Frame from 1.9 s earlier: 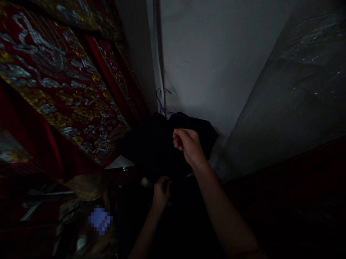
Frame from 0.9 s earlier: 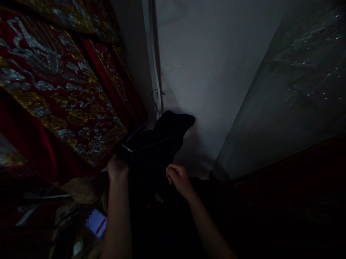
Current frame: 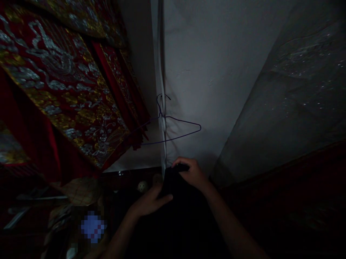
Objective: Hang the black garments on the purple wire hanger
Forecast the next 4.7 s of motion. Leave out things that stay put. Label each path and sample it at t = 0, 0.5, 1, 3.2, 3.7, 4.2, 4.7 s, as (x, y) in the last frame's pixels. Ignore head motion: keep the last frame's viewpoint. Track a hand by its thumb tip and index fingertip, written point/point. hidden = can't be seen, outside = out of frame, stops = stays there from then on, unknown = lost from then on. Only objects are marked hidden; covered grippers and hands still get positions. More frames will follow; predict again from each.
black garment: (174, 201) (167, 177) (164, 172) (178, 149) (164, 176) (161, 166) (162, 158)
purple wire hanger: (165, 127) (165, 127) (165, 127) (158, 114) (160, 158) (180, 132) (166, 127)
left hand: (170, 196)/(173, 186) (144, 184)/(145, 185) (130, 145)/(131, 148) (142, 126)/(142, 126) (172, 142)/(177, 143) (142, 150)/(153, 157) (148, 164)/(144, 158)
right hand: (179, 171)/(172, 168) (176, 143)/(176, 146) (179, 146)/(178, 149) (215, 111)/(199, 116) unknown

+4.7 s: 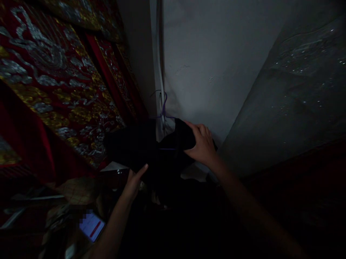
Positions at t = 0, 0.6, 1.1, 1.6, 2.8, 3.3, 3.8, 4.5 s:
black garment: (161, 157) (159, 159) (163, 160) (161, 160) (170, 160) (169, 160) (163, 156) (166, 161)
left hand: (147, 163)/(142, 157) (152, 180)/(149, 178) (160, 188)/(159, 183) (151, 182)/(141, 177) (166, 151)/(166, 140) (156, 136)/(157, 137) (124, 145)/(124, 147) (134, 167)/(138, 166)
right hand: (185, 144)/(187, 121) (166, 177)/(165, 188) (172, 174)/(170, 177) (173, 174)/(172, 184) (172, 137)/(171, 146) (169, 149)/(169, 156) (175, 170)/(175, 180) (169, 173)/(170, 183)

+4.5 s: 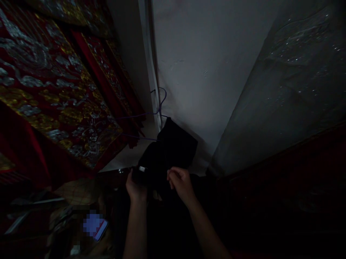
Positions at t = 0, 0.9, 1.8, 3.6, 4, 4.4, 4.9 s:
black garment: (165, 158) (172, 175) (164, 164) (177, 151) (187, 145) (151, 188) (162, 179)
purple wire hanger: (158, 122) (158, 122) (158, 122) (158, 122) (184, 102) (138, 152) (146, 146)
left hand: (133, 166)/(137, 164) (164, 182)/(165, 179) (127, 151)/(126, 158) (136, 131)/(138, 133) (140, 122)/(142, 117) (147, 152)/(150, 143) (134, 139)/(130, 129)
right hand: (168, 170)/(169, 180) (172, 133)/(168, 127) (185, 138)/(191, 145) (221, 122)/(206, 130) (237, 124)/(234, 124) (184, 252)/(162, 206) (183, 139)/(182, 141)

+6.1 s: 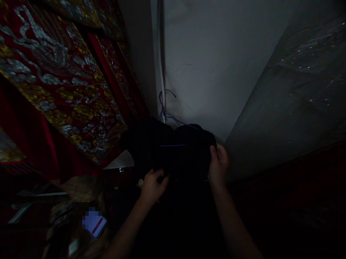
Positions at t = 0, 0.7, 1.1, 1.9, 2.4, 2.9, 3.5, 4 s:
black garment: (170, 158) (168, 159) (168, 159) (172, 158) (167, 157) (172, 156) (168, 200) (170, 178)
left hand: (167, 176)/(163, 181) (166, 185)/(169, 184) (168, 187)/(171, 189) (167, 145)/(167, 136) (146, 130)/(147, 130) unknown
right hand: (214, 148)/(214, 145) (168, 178)/(171, 190) (171, 182)/(172, 189) (175, 138)/(174, 143) (172, 152)/(173, 158) (176, 173)/(177, 178) (169, 178)/(163, 171) (175, 139)/(172, 140)

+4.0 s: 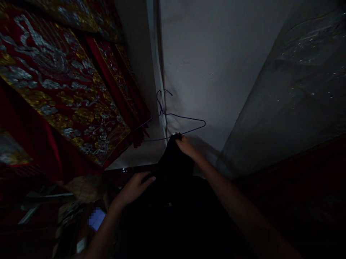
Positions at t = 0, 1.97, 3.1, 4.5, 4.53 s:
black garment: (172, 176) (177, 151) (181, 156) (163, 157) (163, 157)
purple wire hanger: (164, 124) (155, 112) (183, 118) (165, 119) (165, 119)
left hand: (154, 181)/(154, 175) (136, 129)/(135, 129) unknown
right hand: (175, 137)/(172, 139) (230, 107)/(207, 116) (228, 125)/(223, 126) (170, 169)/(168, 177) (168, 169)/(167, 177)

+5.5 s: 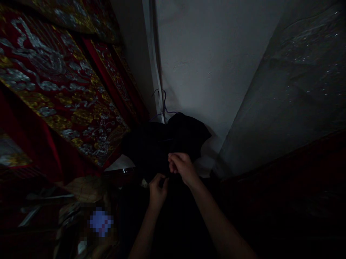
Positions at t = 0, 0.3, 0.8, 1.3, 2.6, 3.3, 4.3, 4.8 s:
black garment: (164, 154) (164, 156) (166, 158) (166, 153) (179, 181) (167, 171) (179, 154) (177, 153)
left hand: (169, 178)/(168, 181) (166, 168)/(166, 165) (158, 136)/(161, 135) unknown
right hand: (168, 153)/(169, 161) (165, 132)/(165, 141) (164, 138)/(164, 147) (166, 171)/(167, 181) (171, 130)/(166, 125) (185, 136)/(191, 143) unknown

